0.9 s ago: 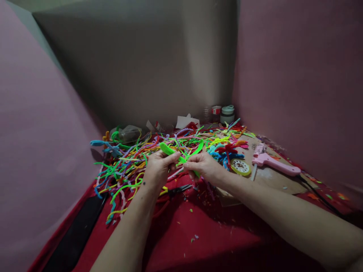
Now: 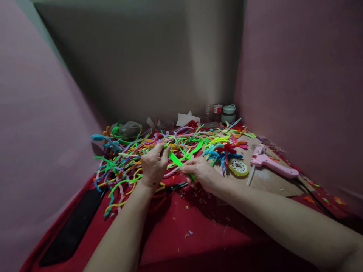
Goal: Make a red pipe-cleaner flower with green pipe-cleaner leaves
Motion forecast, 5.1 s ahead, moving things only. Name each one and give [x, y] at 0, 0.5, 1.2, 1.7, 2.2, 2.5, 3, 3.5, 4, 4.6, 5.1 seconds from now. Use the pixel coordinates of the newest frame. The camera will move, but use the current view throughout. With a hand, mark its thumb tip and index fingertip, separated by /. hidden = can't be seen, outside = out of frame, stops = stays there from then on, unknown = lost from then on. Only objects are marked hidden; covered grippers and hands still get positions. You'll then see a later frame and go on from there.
green pipe-cleaner leaf: [178, 162] [178, 158] [179, 160] [190, 182] [196, 183] [195, 182] [189, 174] [184, 168] [183, 164] [178, 153] [177, 156]
left hand: [169, 148]/[170, 151] [163, 141]/[165, 142] [172, 149]/[171, 152] [185, 160]/[183, 162] [185, 157]/[184, 160] [184, 157]/[182, 158] [178, 153]/[177, 156] [179, 152]/[175, 158] [183, 157]/[175, 163] [184, 159]/[178, 165] [180, 152]/[174, 157]

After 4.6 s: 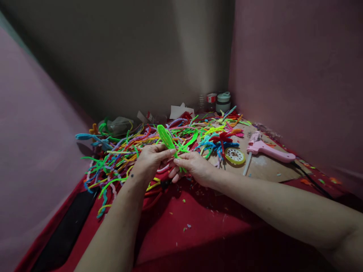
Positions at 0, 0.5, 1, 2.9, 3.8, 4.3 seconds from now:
green pipe-cleaner leaf: [171, 147] [173, 148] [181, 156] [186, 164] [184, 148] [206, 129]
left hand: [177, 152]/[171, 159] [172, 145]/[166, 151] [174, 149]/[169, 152] unknown
right hand: [173, 162]/[172, 168] [172, 167]/[170, 172] [175, 158]/[173, 164] [177, 162]/[176, 164] [174, 161]/[172, 166] [164, 194]/[168, 198]

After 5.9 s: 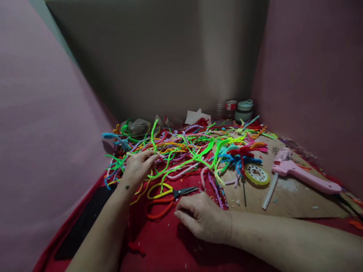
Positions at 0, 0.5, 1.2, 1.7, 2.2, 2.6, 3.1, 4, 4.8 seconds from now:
bunch of long green pipe cleaners: [154, 150] [165, 150] [142, 142] [191, 163] [199, 154] [200, 156] [195, 164] [194, 166] [203, 170]
left hand: [160, 156]/[159, 162] [167, 159]/[163, 165] [156, 143]/[153, 146] [192, 164]/[192, 160] [190, 158]/[192, 156] [191, 163]/[191, 162] [192, 165]/[188, 166] [193, 168]/[194, 164] [187, 171]/[200, 171]
right hand: [179, 214]/[182, 220] [179, 213]/[180, 218] [181, 190]/[176, 194] [197, 154]/[196, 157] [197, 162]/[193, 157] [195, 165]/[193, 160] [194, 167]/[195, 160] [192, 167]/[194, 165] [195, 169]/[192, 161]

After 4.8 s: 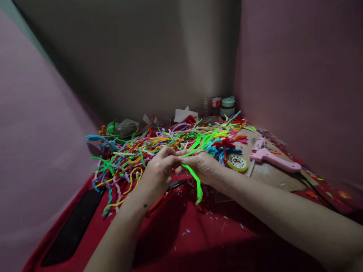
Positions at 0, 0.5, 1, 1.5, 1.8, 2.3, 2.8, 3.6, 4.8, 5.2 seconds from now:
bunch of long green pipe cleaners: [185, 161] [183, 160] [176, 159] [163, 150] [162, 152] [159, 153] [168, 155] [178, 154] [178, 154] [163, 142]
left hand: [174, 165]/[185, 164] [181, 162]/[178, 165] [174, 151]/[170, 156] [159, 143]/[156, 147] [158, 144]/[155, 147] [155, 146]/[151, 151] [167, 152]/[162, 157] [178, 160]/[175, 159] [184, 160]/[183, 153] [173, 151]/[171, 159]
right hand: [180, 162]/[178, 155] [178, 167]/[171, 154] [178, 169]/[174, 165] [174, 172]/[169, 171] [174, 171]/[171, 173] [173, 166]/[174, 172] [173, 157]/[169, 169] [177, 154]/[183, 161] [180, 159]/[176, 166] [174, 159]/[174, 172]

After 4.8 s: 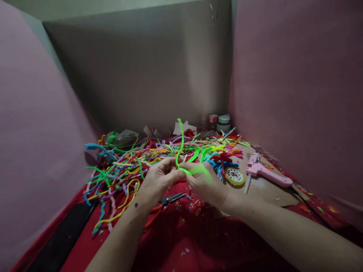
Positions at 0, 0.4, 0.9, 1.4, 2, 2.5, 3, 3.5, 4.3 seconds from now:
bunch of long green pipe cleaners: [180, 166] [167, 154] [159, 159] [151, 162] [153, 166] [172, 172] [180, 173] [176, 176] [174, 183]
left hand: [187, 172]/[185, 165] [176, 163]/[174, 170] [164, 157]/[159, 161] [151, 153]/[149, 157] [153, 153]/[150, 158] [171, 161]/[164, 165] [181, 167]/[175, 168] [174, 161]/[163, 165] [153, 155]/[147, 160]
right hand: [181, 170]/[178, 178] [177, 171]/[176, 183] [174, 177]/[170, 186] [170, 190]/[169, 198] [167, 193]/[170, 199] [176, 181]/[174, 185] [179, 173]/[182, 179] [176, 181]/[176, 184] [173, 188]/[173, 192]

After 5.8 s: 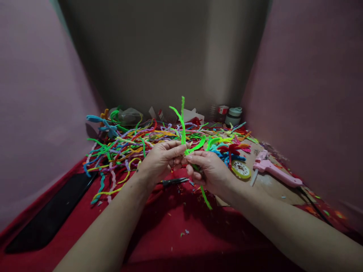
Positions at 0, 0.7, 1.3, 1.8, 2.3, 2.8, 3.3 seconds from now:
bunch of long green pipe cleaners: [187, 153] [179, 154] [187, 153] [192, 152] [190, 151] [190, 151] [188, 156]
left hand: [189, 148]/[183, 153] [181, 143]/[175, 147] [189, 149]/[183, 152] [191, 151]/[193, 147] [180, 139]/[174, 139] [189, 152]/[190, 153] [185, 157]/[184, 160]
right hand: [186, 158]/[185, 162] [183, 162]/[181, 166] [187, 154]/[190, 159] [193, 153]/[194, 156] [192, 155]/[193, 158] [191, 154]/[193, 157] [190, 161]/[193, 165]

